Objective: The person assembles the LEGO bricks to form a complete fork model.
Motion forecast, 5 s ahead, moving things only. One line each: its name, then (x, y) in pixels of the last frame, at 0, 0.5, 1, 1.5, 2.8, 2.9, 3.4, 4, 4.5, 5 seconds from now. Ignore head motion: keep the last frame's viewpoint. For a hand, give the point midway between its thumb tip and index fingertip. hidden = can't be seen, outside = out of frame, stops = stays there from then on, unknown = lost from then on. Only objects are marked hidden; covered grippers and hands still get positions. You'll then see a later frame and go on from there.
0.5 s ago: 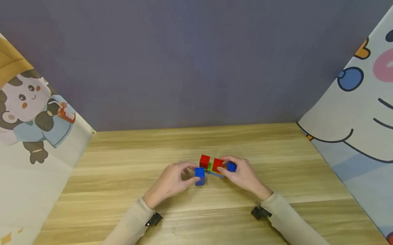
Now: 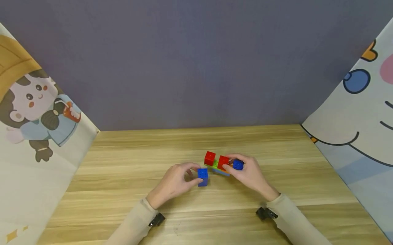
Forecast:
multicolored LEGO fork head with red and blue prongs: (223, 164) (225, 162) (221, 160) (214, 163) (206, 168) stops
left hand: (203, 176) (204, 177) (203, 177) (204, 177) (202, 173) (202, 172) (203, 173) (203, 173) (204, 168) (205, 171)
right hand: (226, 163) (228, 161) (224, 158) (218, 161) (208, 167) stops

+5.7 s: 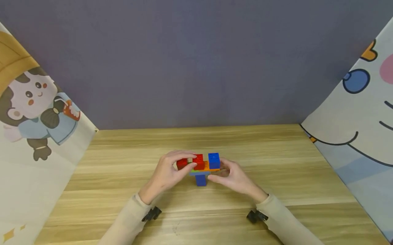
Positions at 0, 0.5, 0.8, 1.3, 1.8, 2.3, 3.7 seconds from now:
multicolored LEGO fork head with red and blue prongs: (199, 165) (194, 159) (193, 158) (194, 156) (199, 157) (203, 158) (203, 162)
left hand: (198, 163) (192, 156) (191, 154) (192, 150) (197, 149) (201, 151) (203, 155)
right hand: (210, 171) (206, 178) (204, 179) (205, 179) (208, 183) stops

